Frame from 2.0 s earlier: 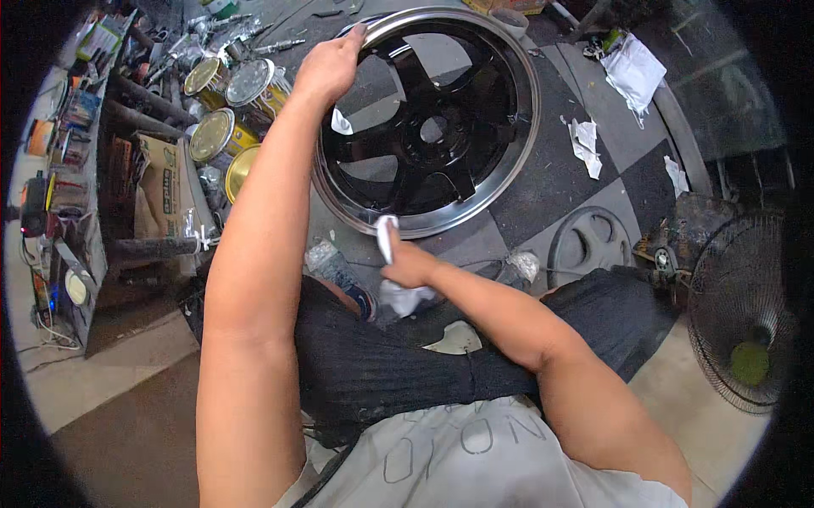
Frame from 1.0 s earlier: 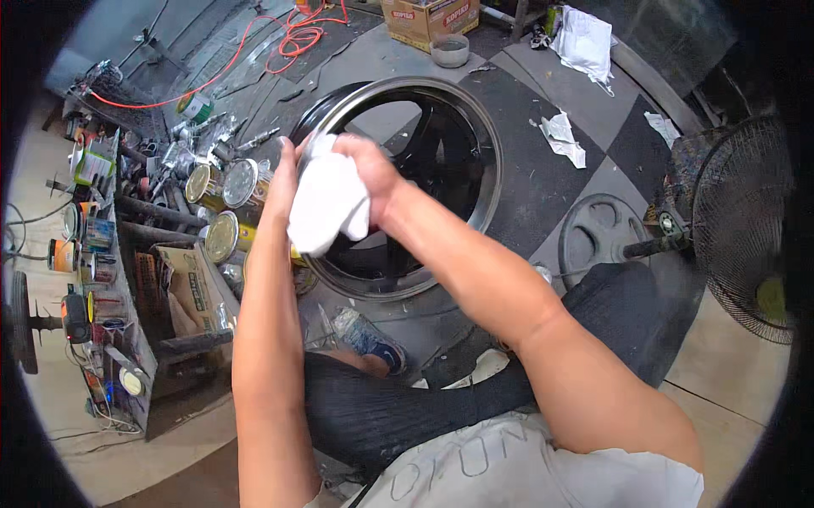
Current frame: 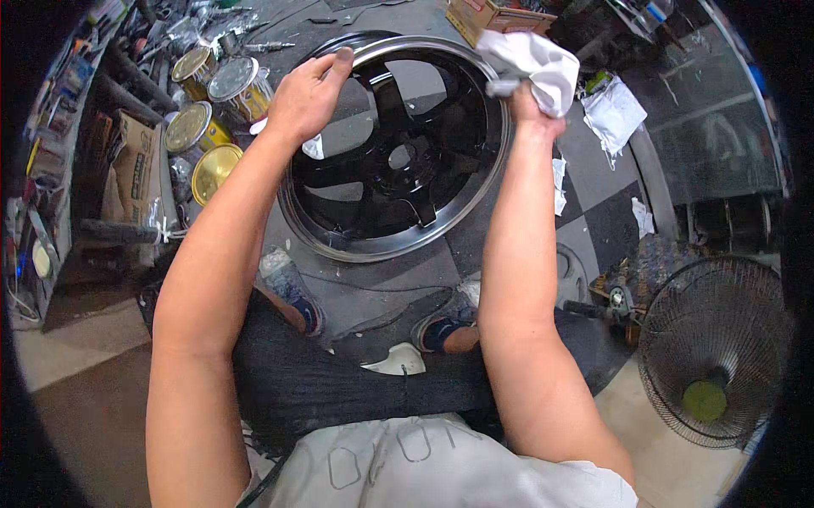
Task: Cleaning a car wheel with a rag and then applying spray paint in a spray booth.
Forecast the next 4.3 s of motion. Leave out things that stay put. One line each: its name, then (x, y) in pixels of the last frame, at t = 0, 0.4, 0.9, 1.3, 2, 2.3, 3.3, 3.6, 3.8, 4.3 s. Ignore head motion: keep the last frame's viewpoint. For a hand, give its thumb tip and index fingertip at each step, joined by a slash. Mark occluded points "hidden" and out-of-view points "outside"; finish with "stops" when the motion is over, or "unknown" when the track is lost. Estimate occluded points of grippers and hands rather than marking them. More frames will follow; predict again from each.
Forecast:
black car wheel with silver rim: (398, 150) (398, 144) (435, 121) (455, 119) (478, 120) (476, 128) (480, 134) (477, 129) (482, 131) (487, 138)
white rag: (537, 69) (559, 176) (555, 148) (547, 121) (515, 190) (552, 156) (568, 149) (495, 215) (395, 270) (420, 142)
left hand: (352, 52)/(341, 64) (377, 31)/(366, 39) (435, 12)/(419, 22) (491, 14)/(467, 15) (552, 39)/(523, 30) (549, 43)/(516, 31) (560, 70)/(535, 54) (551, 42)/(524, 49) (541, 38)/(515, 46) (488, 40)/(499, 66)
right hand: (558, 99)/(558, 73) (586, 150)/(565, 145) (556, 163)/(547, 141) (552, 135)/(540, 127) (516, 205)/(512, 194) (557, 172)/(547, 156) (571, 164)/(573, 166) (492, 233)/(495, 221) (392, 243)/(408, 214) (440, 88)/(411, 84)

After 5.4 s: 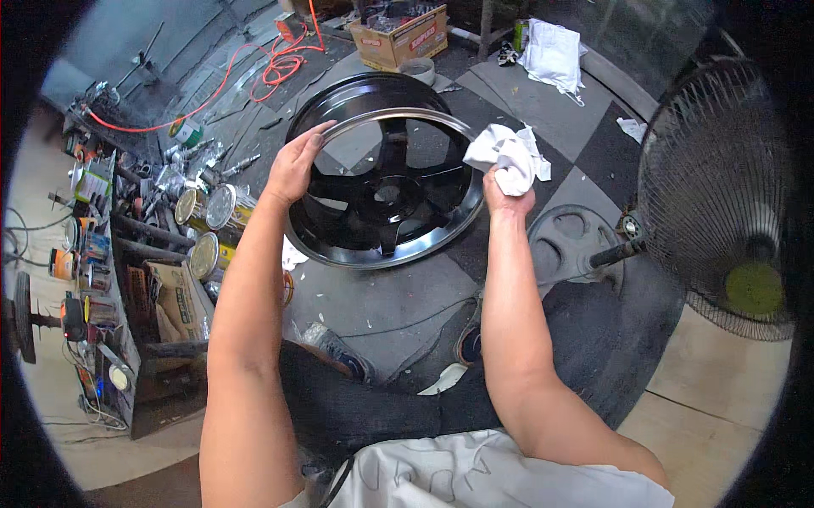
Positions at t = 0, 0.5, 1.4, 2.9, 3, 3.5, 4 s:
black car wheel with silver rim: (385, 184) (376, 171) (347, 222) (370, 217) stops
white rag: (504, 156) (494, 195) (500, 183) (350, 292) (401, 289) (485, 183) (338, 128)
left hand: (319, 134)/(333, 125) (297, 128)/(298, 129) (341, 275)/(351, 284) (398, 419)/(413, 392) (390, 427)/(408, 397) (337, 407)/(357, 371) (330, 375)/(356, 343)
right hand: (528, 163)/(527, 146) (518, 154)/(493, 152) (527, 134)/(500, 133) (358, 299)/(362, 297) (406, 296)/(410, 296) (460, 156)/(465, 157) (315, 164)/(321, 161)

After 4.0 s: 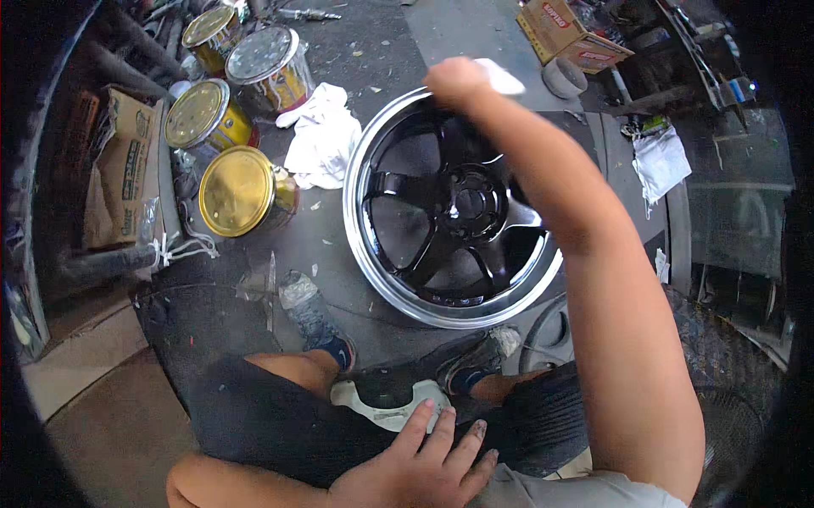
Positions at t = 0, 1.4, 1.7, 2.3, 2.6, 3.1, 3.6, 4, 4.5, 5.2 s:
white rag: (496, 77) (525, 276) (439, 278) (457, 302) (423, 221) (516, 130) (530, 275) (481, 316) (513, 289) (544, 211)
left hand: (460, 493)/(489, 453) (450, 480)/(470, 453) (447, 493)/(464, 465) outside/(463, 484) (461, 499)/(474, 467) (457, 478)/(478, 442) (450, 484)/(484, 453) (469, 443)/(479, 413) (466, 418)/(467, 385) (513, 312)/(518, 282)
right hand: (433, 89)/(439, 90) (530, 305)/(527, 300) (437, 313)/(434, 309) (456, 330)/(452, 325) (357, 198)/(366, 198) (522, 98)/(519, 92) (553, 261)/(556, 262) (504, 312)/(493, 299) (558, 286)/(538, 280) (605, 268)/(585, 238)

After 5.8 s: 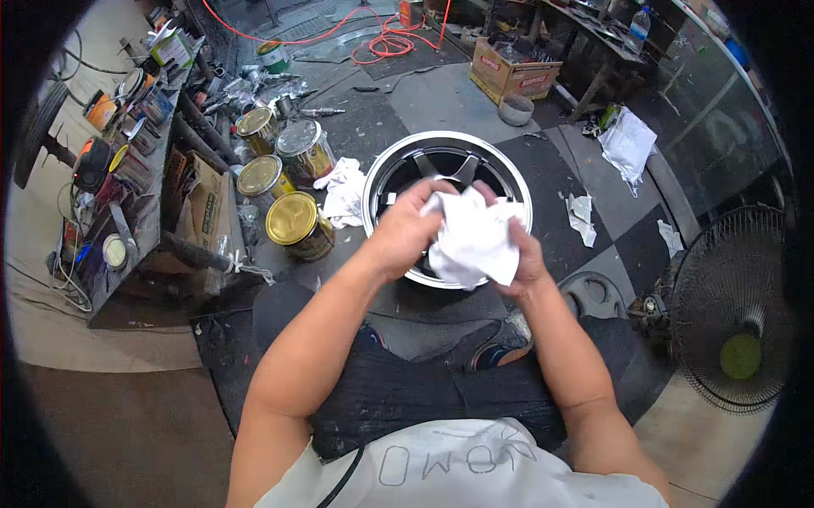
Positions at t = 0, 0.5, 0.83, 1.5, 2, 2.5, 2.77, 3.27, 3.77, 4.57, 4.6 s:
black car wheel with silver rim: (446, 207) (446, 207) (446, 207) (446, 207) (446, 207) (444, 215) (445, 219) (448, 234) (486, 246) (525, 36) (520, 32)
white rag: (473, 239) (469, 265) (482, 297) (463, 308) (573, 255) (506, 144) (338, 142) stops
left hand: (448, 222)/(463, 203) (338, 146)/(332, 126) (318, 184)/(316, 159) (365, 191)/(364, 174) (370, 207)/(352, 197) (371, 236)/(352, 244) (370, 207)/(349, 213) (369, 201)/(360, 213) (317, 228)/(329, 253) outside outside
right hand: (516, 221)/(477, 195) (459, 273)/(454, 254) (463, 300)/(455, 295) (459, 298)/(453, 296) (563, 248)/(574, 237) (545, 136)/(532, 135) (541, 171)/(550, 175) (539, 206)/(527, 219) (621, 188)/(624, 210) outside/(682, 18) outside/(673, 12)

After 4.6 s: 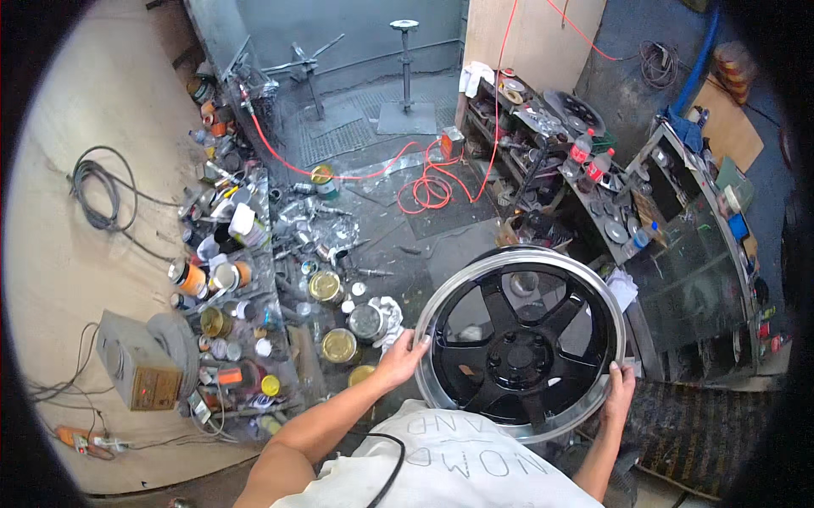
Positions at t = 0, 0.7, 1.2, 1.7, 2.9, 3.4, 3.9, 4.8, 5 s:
black car wheel with silver rim: (519, 347) (484, 181) (440, 104) (415, 67) (401, 20) (403, 26) stops
left hand: (427, 341)/(421, 339) (409, 207)/(411, 223) (376, 120)/(375, 136) (366, 85)/(365, 97) (367, 37)/(372, 46) (363, 26)/(366, 36) (357, 146)/(358, 148) (246, 128)/(244, 137) (240, 130)/(234, 140)
right hand: (614, 367)/(613, 367) (555, 154)/(559, 157) (503, 90)/(511, 94) (463, 54)/(471, 57) (426, 3)/(434, 8) (447, 18)/(445, 25) (437, 111)/(438, 116) (426, 124)/(428, 127) (419, 133)/(421, 136)

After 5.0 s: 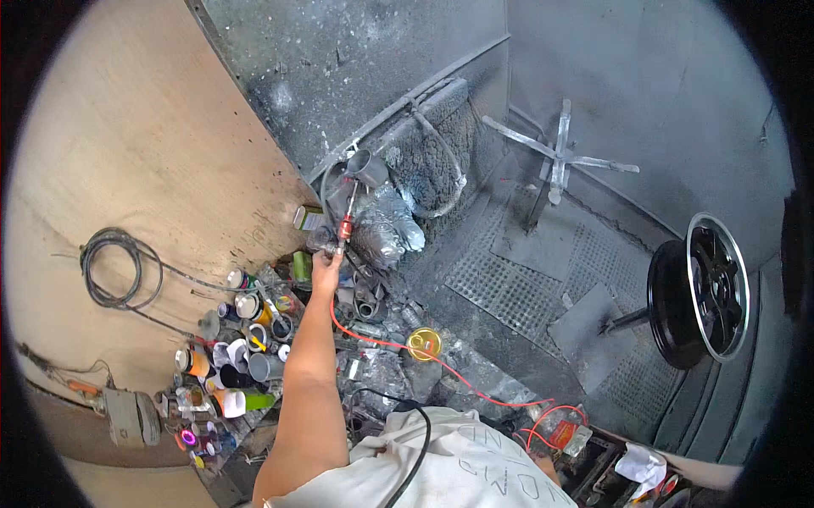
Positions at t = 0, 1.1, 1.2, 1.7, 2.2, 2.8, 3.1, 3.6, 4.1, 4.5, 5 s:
black car wheel with silver rim: (703, 292) (703, 292) (703, 292) (703, 292) (703, 292) (703, 292) (703, 292) (703, 292) (697, 298) (706, 296) (721, 294)
paint spray gun with metal cup and red hose: (357, 179) (635, 339) (654, 365) (743, 390) (757, 350) (761, 329) (771, 282) (760, 300) (759, 339) (750, 354) (736, 338)
left hand: (339, 252)/(328, 253) (543, 357)/(540, 345) (574, 384)/(576, 368) (605, 422)/(596, 430) (655, 369)/(654, 371) (704, 254)/(704, 253) (710, 255)/(712, 257) (717, 260)/(718, 258) (712, 258)/(712, 251) (700, 292)/(701, 270) (707, 321)/(708, 318)
right hand: (524, 452)/(522, 454) (611, 328)/(619, 329) (641, 355)/(646, 351) (728, 393)/(726, 387) (747, 357)/(754, 347) (727, 379)/(731, 376) (712, 358)/(712, 353) (729, 328)/(730, 334) (733, 367)/(739, 362) (717, 388)/(724, 375) (712, 362)/(714, 350)

